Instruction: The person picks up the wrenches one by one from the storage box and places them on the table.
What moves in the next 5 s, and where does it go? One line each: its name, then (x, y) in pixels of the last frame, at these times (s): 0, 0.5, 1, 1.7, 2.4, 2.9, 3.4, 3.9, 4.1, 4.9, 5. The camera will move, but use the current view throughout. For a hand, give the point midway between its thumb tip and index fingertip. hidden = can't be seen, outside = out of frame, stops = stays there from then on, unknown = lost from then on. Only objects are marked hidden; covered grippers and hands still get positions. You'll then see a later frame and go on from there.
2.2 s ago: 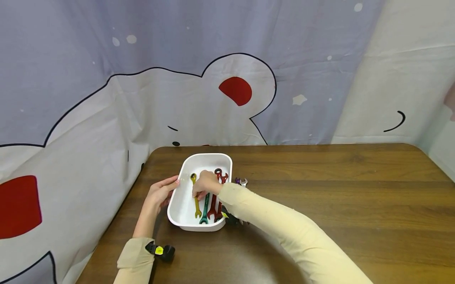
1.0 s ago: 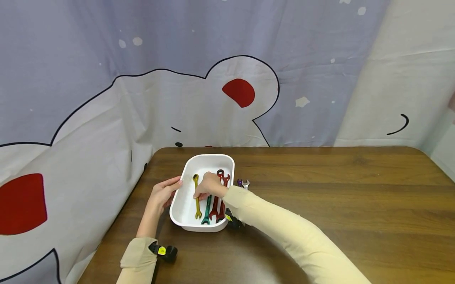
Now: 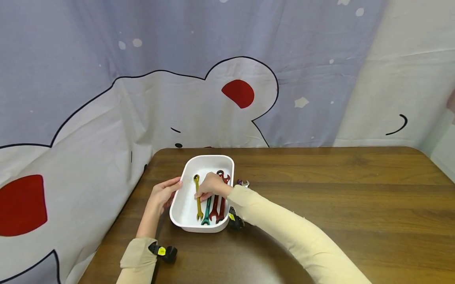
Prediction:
yellow combination wrench: (198, 197) (198, 197) (201, 194) (204, 192) (203, 193) (206, 192) (208, 191) (209, 192) (209, 192) (214, 193) (214, 193)
right hand: (197, 194) (197, 194) (199, 192) (201, 188) (201, 189) (202, 187) (205, 187) (206, 187) (207, 187) (211, 187) (211, 187)

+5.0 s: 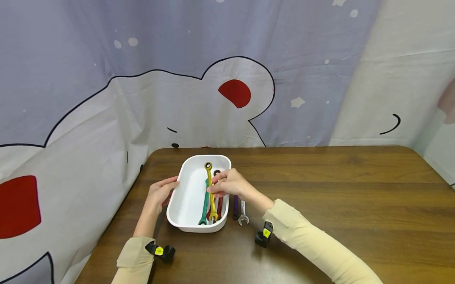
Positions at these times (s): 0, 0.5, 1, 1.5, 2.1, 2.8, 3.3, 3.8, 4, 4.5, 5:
yellow combination wrench: (211, 192) (215, 191) (220, 190) (225, 189) (230, 189) (234, 190) (237, 191) (240, 194) (242, 195) (246, 198) (249, 199)
right hand: (208, 187) (211, 186) (216, 185) (221, 182) (226, 184) (230, 184) (234, 185) (237, 189) (238, 189) (242, 192) (244, 193)

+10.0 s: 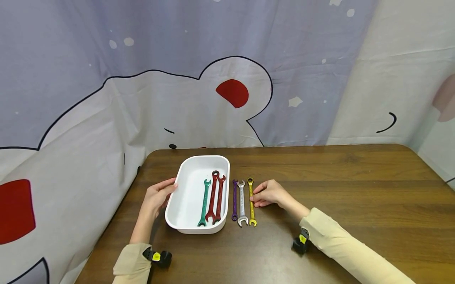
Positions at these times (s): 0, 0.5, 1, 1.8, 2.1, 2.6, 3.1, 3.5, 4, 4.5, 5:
right hand: (249, 196) (249, 196) (248, 196) (245, 191) (244, 190) (241, 187) (237, 184) (232, 184) (227, 186) (223, 185) (218, 185)

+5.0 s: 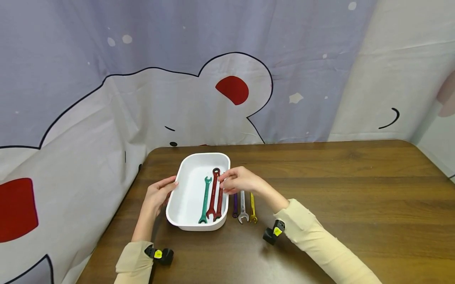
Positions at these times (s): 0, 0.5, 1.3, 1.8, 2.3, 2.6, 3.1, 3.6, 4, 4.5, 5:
right hand: (219, 183) (214, 183) (209, 182) (207, 182) (204, 184) (202, 183) (199, 184) (200, 182) (201, 182) (201, 184) (204, 187)

